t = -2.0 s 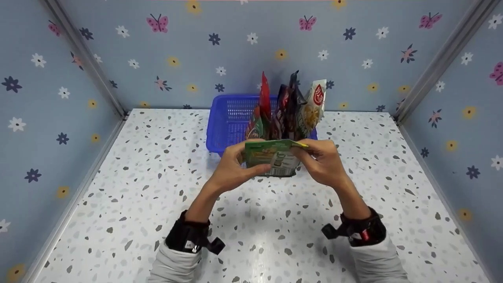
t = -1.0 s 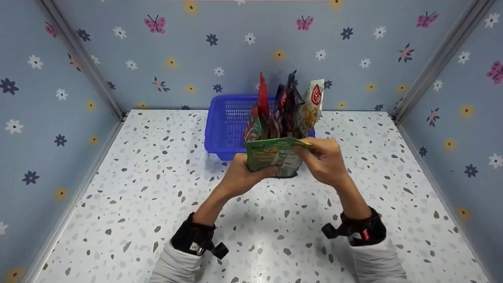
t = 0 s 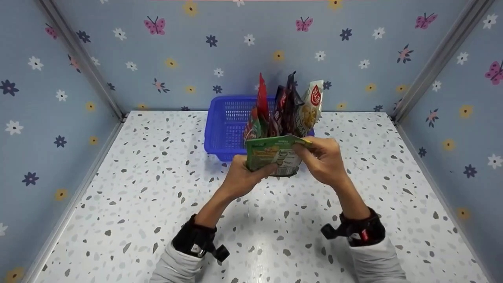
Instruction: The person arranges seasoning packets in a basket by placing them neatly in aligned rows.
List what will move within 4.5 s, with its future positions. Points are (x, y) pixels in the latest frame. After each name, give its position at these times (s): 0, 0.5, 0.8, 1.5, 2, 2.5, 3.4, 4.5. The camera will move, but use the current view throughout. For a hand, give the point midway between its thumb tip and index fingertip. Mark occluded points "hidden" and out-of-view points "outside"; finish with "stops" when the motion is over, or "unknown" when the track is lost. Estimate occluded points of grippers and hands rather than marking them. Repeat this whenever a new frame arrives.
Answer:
yellow and green soup packet: (274, 155) (274, 154) (272, 152) (263, 138) (271, 138) (279, 145) (279, 146) (301, 132)
left hand: (270, 160) (269, 159) (268, 156) (257, 145) (254, 139) (260, 147) (263, 146) (244, 138)
right hand: (288, 145) (287, 143) (285, 137) (284, 130) (269, 145) (274, 144) (276, 147) (304, 133)

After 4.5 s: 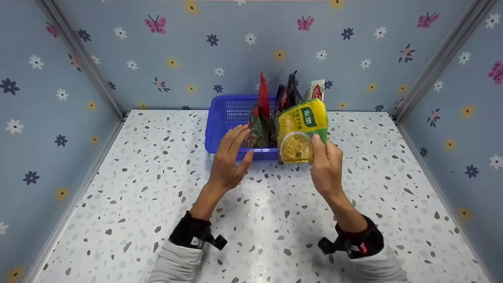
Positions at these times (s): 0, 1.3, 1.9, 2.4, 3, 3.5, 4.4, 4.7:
yellow and green soup packet: (302, 132) (306, 129) (304, 128) (288, 118) (256, 105) (240, 116) (235, 121) (236, 121)
left hand: (245, 138) (227, 146) stops
right hand: (305, 133) (310, 128) (308, 125) (290, 114) (256, 100) (235, 111) (230, 125) (230, 125)

